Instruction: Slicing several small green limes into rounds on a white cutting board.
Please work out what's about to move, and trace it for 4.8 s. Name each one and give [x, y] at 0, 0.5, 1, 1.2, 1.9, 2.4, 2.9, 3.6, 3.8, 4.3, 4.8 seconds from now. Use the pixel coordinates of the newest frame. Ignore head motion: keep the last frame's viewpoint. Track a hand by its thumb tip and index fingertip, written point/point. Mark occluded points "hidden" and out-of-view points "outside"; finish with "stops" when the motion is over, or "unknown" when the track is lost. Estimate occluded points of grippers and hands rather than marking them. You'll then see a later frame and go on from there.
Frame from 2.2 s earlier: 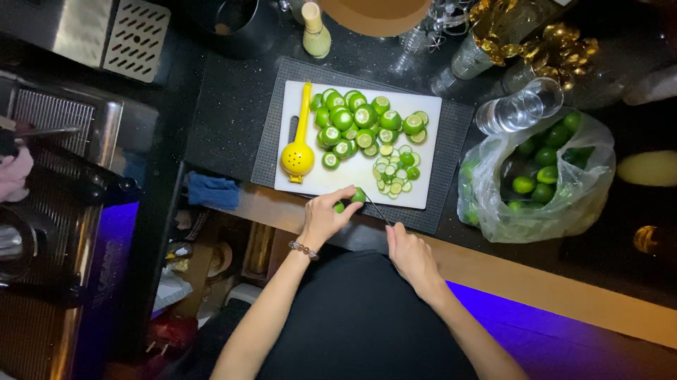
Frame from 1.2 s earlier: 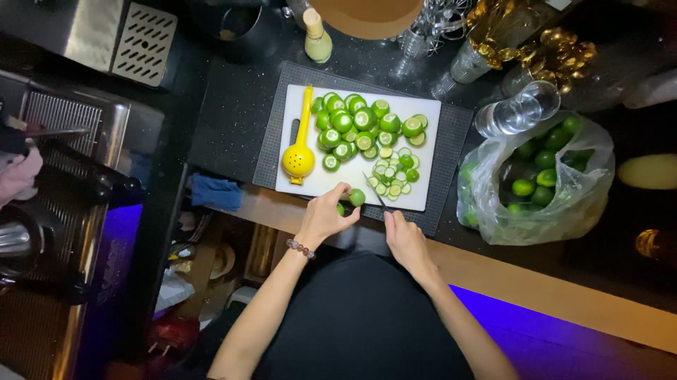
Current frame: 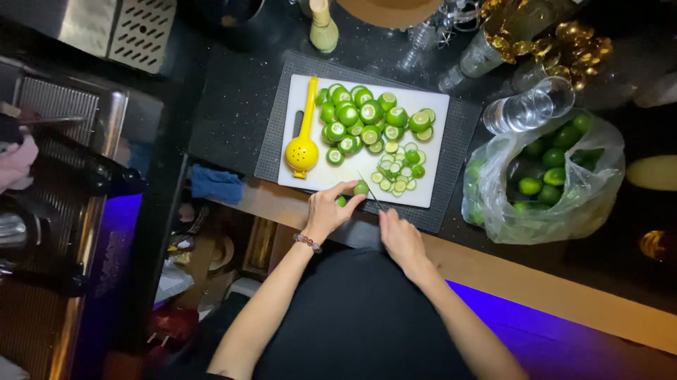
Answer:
small kitchen knife: [377, 202] [378, 200] [375, 199] [374, 199] [377, 204] [371, 196] [362, 196] [388, 214] [386, 217] [393, 218] [379, 201]
small green lime: [361, 189] [360, 186] [361, 185] [360, 185] [361, 187] [360, 184] [335, 178] [346, 175] [378, 133] hidden hidden
small green lime: [341, 201] [340, 199] [339, 201] [339, 201] [339, 202] [337, 196] [335, 191] [331, 183] hidden hidden hidden
green lime half: hidden hidden hidden hidden hidden hidden [368, 182] [368, 182] [368, 182] [368, 182] [345, 177]
left hand: [363, 195]/[356, 181] [362, 194]/[354, 180] [361, 195]/[353, 179] [359, 194]/[351, 180] [360, 196]/[352, 183] [356, 190]/[349, 178] [338, 189]/[328, 170] [352, 184]/[341, 167] [390, 150]/[384, 129] [382, 163]/[372, 148] [353, 184]/[345, 170]
right hand: [380, 211]/[388, 217] [385, 215]/[392, 224] [381, 213]/[388, 221] [381, 214]/[390, 221] [377, 209]/[387, 216] [376, 208]/[386, 215] [372, 209]/[382, 219] [397, 232]/[403, 245] [398, 236]/[401, 246] [403, 237]/[408, 249] [388, 214]/[395, 228]

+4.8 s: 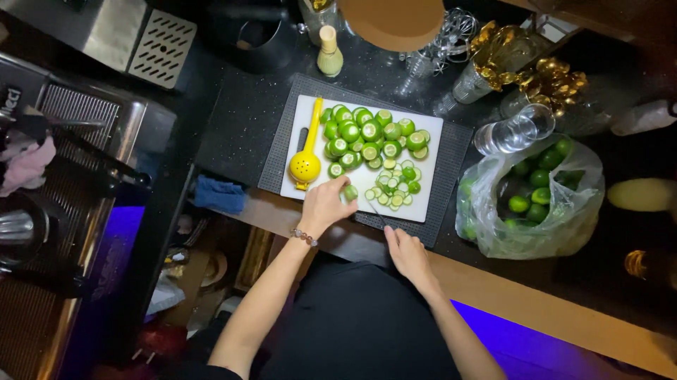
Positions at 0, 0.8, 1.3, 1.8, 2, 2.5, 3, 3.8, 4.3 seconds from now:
small kitchen knife: [380, 217] [384, 221] [386, 230] [380, 226] [380, 219] [373, 212] stops
small green lime: hidden hidden [307, 156] [342, 196] [348, 197] [356, 202] [356, 203] [352, 206] [360, 203]
green lime half: [349, 192] [345, 196] [318, 146] stops
left hand: [356, 200]/[348, 186] [348, 204]/[339, 191] [323, 154]/[312, 148] [337, 177]/[354, 177] [352, 196]/[352, 182] [359, 210]/[356, 196] stops
right hand: [388, 230]/[394, 244] [394, 240]/[400, 251] [398, 249]/[402, 260] [389, 241]/[394, 252] [387, 232]/[391, 241] [380, 227]/[383, 236] stops

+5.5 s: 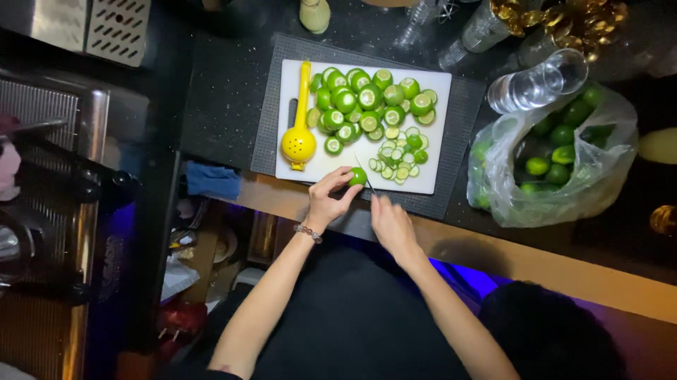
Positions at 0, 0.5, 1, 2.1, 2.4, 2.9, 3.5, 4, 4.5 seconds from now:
small kitchen knife: [369, 184] [380, 184] [375, 189] [376, 192] [371, 189] [359, 193] [378, 206] [379, 209] [383, 210]
small green lime: [357, 177] [355, 177] [363, 176] [361, 171] [337, 168] [334, 174] [308, 142] [302, 109] [302, 114]
left hand: [359, 187]/[352, 175] [357, 187]/[349, 172] [362, 185]/[356, 172] [358, 179]/[352, 168] [343, 174]/[337, 162] [337, 185]/[330, 164] [317, 158]/[306, 139] [292, 113]/[290, 101] [343, 153]/[346, 151]
right hand: [374, 200]/[381, 211] [384, 199]/[389, 211] [378, 202]/[386, 214] [378, 201]/[387, 212] [379, 201]/[387, 212] [367, 208]/[378, 217] [388, 224]/[395, 234] [390, 227]/[397, 239] [394, 229]/[400, 239]

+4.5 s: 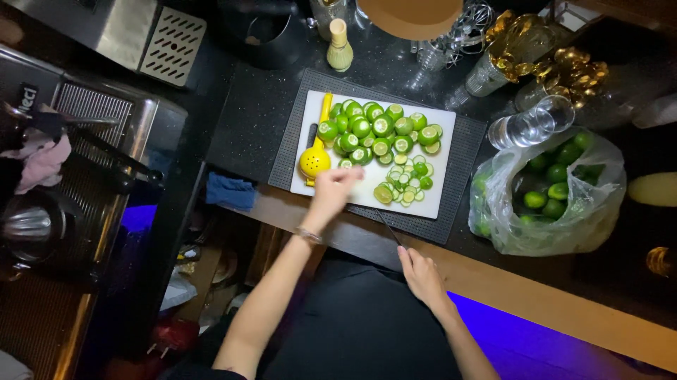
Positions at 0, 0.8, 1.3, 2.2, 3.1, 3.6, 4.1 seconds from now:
small kitchen knife: [391, 231] [378, 213] [380, 219] [420, 253] [421, 273] [390, 219] [386, 213]
small green lime: hidden hidden hidden hidden [481, 216] [364, 197] [367, 198]
green lime half: [383, 193] [351, 191] [351, 192] hidden hidden hidden hidden
left hand: [360, 172]/[362, 171] [354, 201]/[346, 184] [353, 202]/[345, 184] [422, 151]/[428, 123] [487, 234]/[494, 206] [369, 206]/[362, 187] [371, 207]/[367, 193]
right hand: [401, 250]/[406, 261] [389, 225]/[397, 237] [392, 232]/[402, 243] [426, 270]/[424, 281] [424, 270]/[422, 267] [396, 233]/[399, 241] [393, 228]/[397, 238]

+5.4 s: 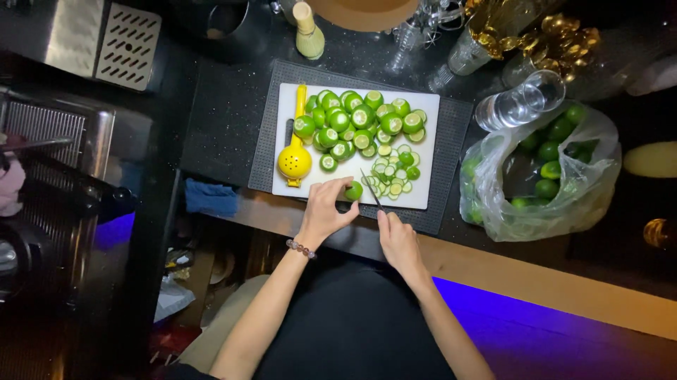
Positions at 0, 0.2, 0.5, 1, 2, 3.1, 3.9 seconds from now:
small kitchen knife: [376, 197] [374, 196] [371, 198] [371, 196] [367, 203] [364, 207] [354, 204]
small green lime: [352, 191] [357, 189] [357, 189] [357, 186] [351, 189] [351, 190] [325, 187]
left hand: [357, 203]/[352, 182] [358, 200]/[354, 182] [358, 199]/[353, 184] [357, 196]/[353, 184] [350, 197]/[344, 186] [349, 199]/[345, 190] [330, 194]/[327, 177]
right hand: [381, 213]/[385, 224] [380, 213]/[385, 224] [377, 214]/[384, 225] [376, 210]/[382, 220] [373, 217]/[381, 227] [367, 214]/[377, 225] [363, 217]/[373, 228]

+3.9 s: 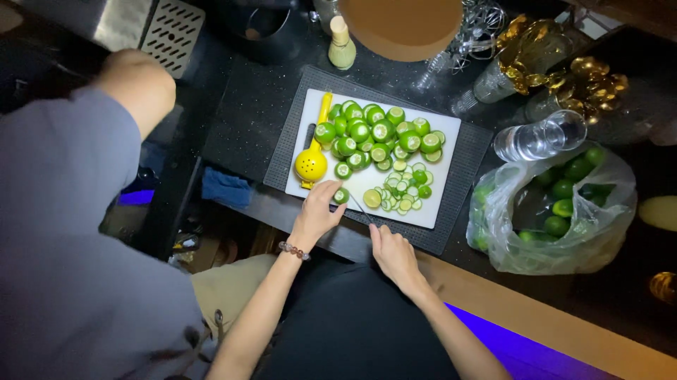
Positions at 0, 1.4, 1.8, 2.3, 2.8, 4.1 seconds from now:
small kitchen knife: [365, 214] [392, 213] [377, 215] [375, 216] [381, 227] [460, 191]
green lime half: [371, 198] [352, 193] [352, 192] [351, 188] [351, 198] hidden
left hand: [343, 202]/[342, 185] [354, 203]/[348, 187] [352, 198]/[346, 187] [366, 181]/[363, 171] [352, 208]/[347, 191] [357, 164]/[361, 154]
right hand: [373, 228]/[381, 241] [398, 228]/[404, 242] [385, 229]/[396, 240] [384, 230]/[395, 241] [395, 240]/[405, 249] [433, 214]/[456, 206]

